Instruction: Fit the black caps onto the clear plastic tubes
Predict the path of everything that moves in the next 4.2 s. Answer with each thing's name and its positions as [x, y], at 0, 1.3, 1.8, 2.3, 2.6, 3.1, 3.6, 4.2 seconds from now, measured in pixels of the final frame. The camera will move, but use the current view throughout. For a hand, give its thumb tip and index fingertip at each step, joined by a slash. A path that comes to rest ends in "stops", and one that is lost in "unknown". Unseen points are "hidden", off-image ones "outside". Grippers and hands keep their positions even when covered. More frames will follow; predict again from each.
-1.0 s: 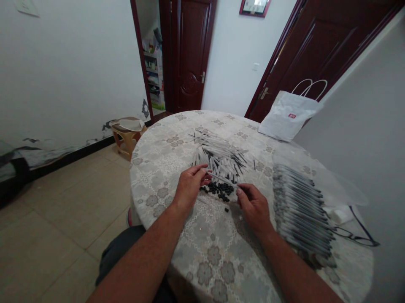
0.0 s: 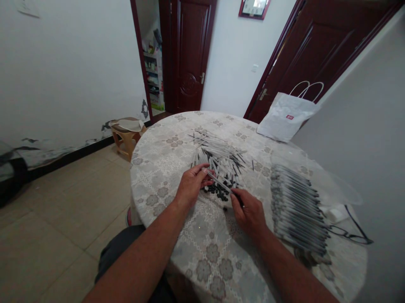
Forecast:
clear plastic pen tube: [221, 183] [252, 179] [305, 182] [298, 188] hidden hidden hidden hidden
left hand: [209, 170]/[210, 166] [225, 209]/[226, 211] [221, 196]/[224, 194] [223, 194]/[226, 194] [222, 195]/[225, 194] [223, 196]/[226, 196] [224, 191]/[226, 192] [225, 178]/[224, 178]
right hand: [233, 197]/[229, 192] [255, 187]/[251, 182] [305, 186]/[300, 182] [301, 192]/[299, 189] [302, 192]/[297, 189] [247, 185]/[240, 179] [227, 179]/[222, 173] [234, 183]/[231, 183]

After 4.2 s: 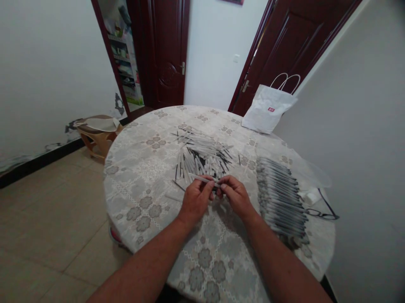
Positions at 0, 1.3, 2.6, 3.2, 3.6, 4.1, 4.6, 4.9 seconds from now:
clear plastic pen tube: [206, 181] [200, 177] [203, 178] [195, 173] [201, 177] stops
small black cap: hidden hidden hidden [229, 188] [227, 184] [222, 178] [219, 180] [219, 181]
left hand: [212, 182]/[212, 180] [206, 176]/[205, 178] [214, 183]/[212, 180] [204, 175]/[202, 174] [209, 179]/[207, 176] [211, 180]/[208, 176] [212, 182]/[210, 177] [214, 183]/[212, 178]
right hand: [222, 185]/[219, 184] [244, 182]/[244, 183] [220, 190]/[220, 187] [229, 193]/[231, 194] [229, 187]/[227, 187] [223, 183]/[219, 178] [220, 184]/[219, 182] [220, 185]/[219, 182]

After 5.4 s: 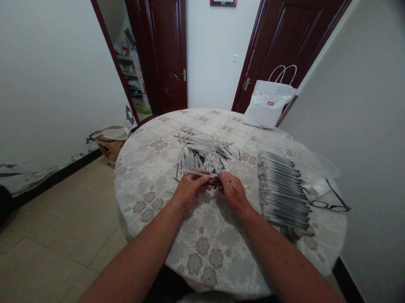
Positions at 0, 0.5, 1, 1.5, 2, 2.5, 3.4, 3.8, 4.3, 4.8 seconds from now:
clear plastic pen tube: [200, 174] [199, 174] [199, 174] [200, 174] [199, 174] [201, 171] [198, 171] [199, 170] [205, 172] [213, 174]
left hand: [210, 177]/[209, 174] [211, 178]/[210, 175] [211, 178]/[211, 175] [211, 178]/[211, 176] [211, 177]/[210, 176] [207, 174]/[205, 172] [207, 174]/[204, 171] [205, 172]/[202, 170] [200, 170]/[199, 168] [171, 174]/[171, 172]
right hand: [220, 175]/[217, 183] [220, 178]/[218, 183] [218, 180]/[217, 181] [218, 181]/[216, 183] [217, 180]/[216, 188] [218, 178]/[217, 184] [214, 179]/[212, 178] [213, 178]/[211, 179] [215, 181]/[211, 178] [217, 180]/[214, 178]

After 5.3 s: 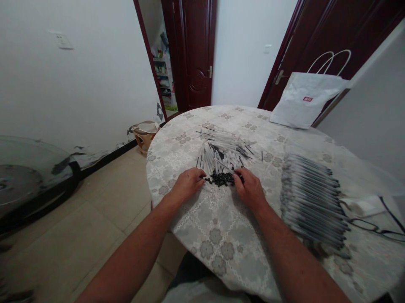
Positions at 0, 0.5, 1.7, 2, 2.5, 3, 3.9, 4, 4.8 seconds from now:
clear plastic pen tube: [232, 170] [235, 170] [247, 168] [246, 166] [242, 163] [242, 163] [233, 164] stops
left hand: [203, 181]/[206, 177] [205, 173]/[207, 171] [229, 171]/[230, 172] [228, 163]/[229, 162] [219, 150]/[218, 150] [222, 153]/[220, 152] [220, 151]/[221, 150] [221, 152]/[222, 152] [228, 155]/[229, 154]
right hand: [235, 176]/[232, 173] [238, 175]/[235, 172] [249, 170]/[246, 167] [249, 169]/[246, 167] [243, 171]/[239, 168] [243, 171]/[240, 168] [239, 173]/[237, 170] [240, 173]/[238, 169] [240, 168]/[237, 171]

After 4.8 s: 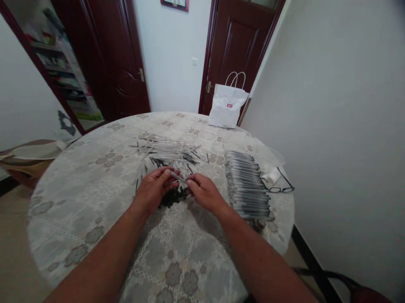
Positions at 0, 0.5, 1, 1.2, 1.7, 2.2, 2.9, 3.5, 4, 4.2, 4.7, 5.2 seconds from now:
clear plastic pen tube: [180, 178] [220, 166] [242, 165] hidden hidden hidden hidden hidden hidden hidden hidden hidden
clear plastic pen tube: hidden hidden hidden hidden hidden hidden hidden [141, 167] [150, 176] [150, 175] [155, 175] [154, 175]
thin black pen refill: hidden hidden hidden hidden hidden hidden hidden [172, 185] [172, 179] [172, 177] [171, 170] [173, 172]
left hand: [172, 171]/[174, 170] [158, 167]/[158, 165] [143, 166]/[143, 164] [143, 167]/[144, 165] [142, 168]/[143, 166] [140, 165]/[143, 165] [142, 163]/[148, 165] [145, 164]/[138, 158] [149, 165]/[150, 162] [145, 163]/[150, 162] [148, 166]/[149, 168] [147, 167]/[147, 168]
right hand: [188, 182]/[186, 186] [224, 170]/[221, 170] [246, 167]/[244, 166] [233, 168]/[231, 167] [160, 217]/[162, 216] [179, 193]/[182, 192] [163, 213]/[166, 214] [187, 192]/[188, 194] [202, 175]/[203, 174] [199, 179]/[199, 178] stops

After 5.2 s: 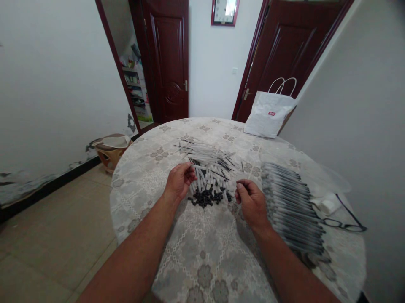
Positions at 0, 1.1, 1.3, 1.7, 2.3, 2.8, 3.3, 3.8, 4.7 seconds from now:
clear plastic pen tube: [196, 173] [196, 172] [196, 172] [201, 174] [212, 180] [202, 173] [210, 178] stops
small black cap: hidden hidden hidden hidden hidden [219, 196] [230, 185] stops
left hand: [192, 164]/[191, 165] [192, 165]/[192, 166] [192, 165]/[192, 166] [201, 168]/[200, 168] [215, 179]/[218, 181] [209, 172]/[209, 173] [216, 178]/[215, 176] [219, 180]/[218, 178] [220, 182]/[220, 181]
right hand: [238, 184]/[237, 184] [239, 184]/[238, 184] [240, 183]/[238, 184] [236, 187]/[235, 185] [231, 188]/[229, 188] [221, 204]/[217, 204] [231, 187]/[231, 186] stops

